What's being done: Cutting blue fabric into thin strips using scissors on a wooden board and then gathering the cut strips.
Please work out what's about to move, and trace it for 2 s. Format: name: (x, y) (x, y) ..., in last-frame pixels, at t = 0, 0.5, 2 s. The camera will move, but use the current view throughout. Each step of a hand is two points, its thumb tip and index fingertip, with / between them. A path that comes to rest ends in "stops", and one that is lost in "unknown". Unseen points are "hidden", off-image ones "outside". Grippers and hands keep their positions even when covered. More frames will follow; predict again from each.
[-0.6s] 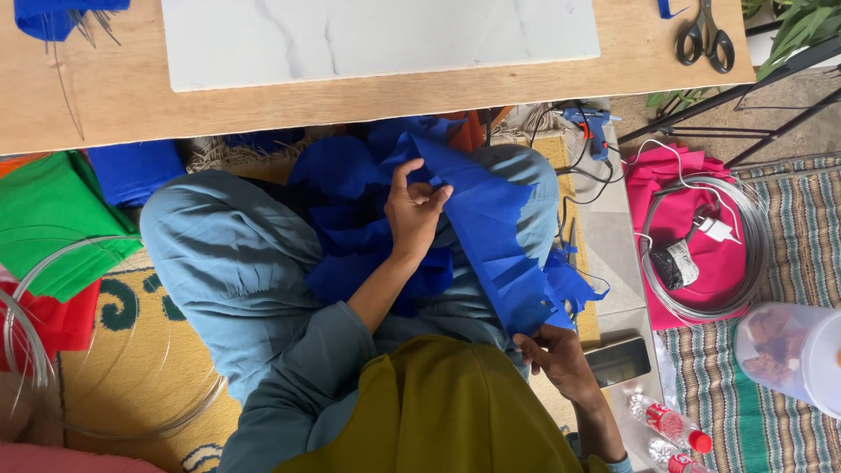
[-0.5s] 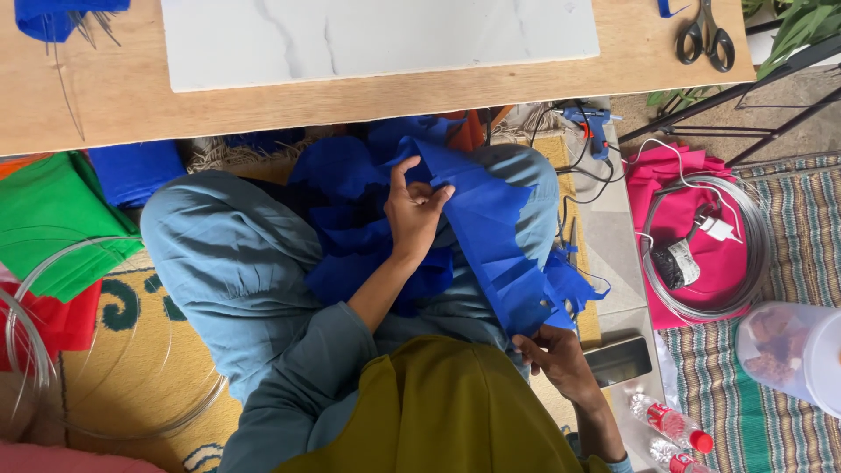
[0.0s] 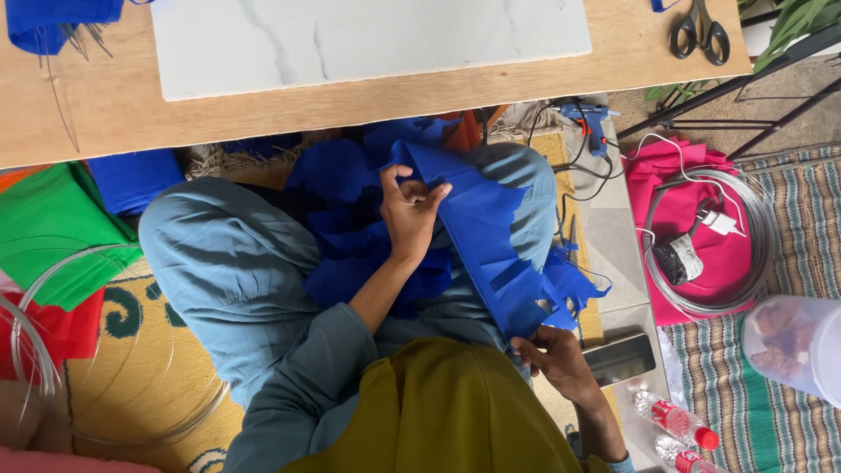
left hand: (451, 187)/(412, 172) (449, 186)/(440, 183) (456, 198)/(443, 168)
right hand: (514, 345)/(519, 354) (514, 342)/(518, 351) (689, 71)/(723, 45)

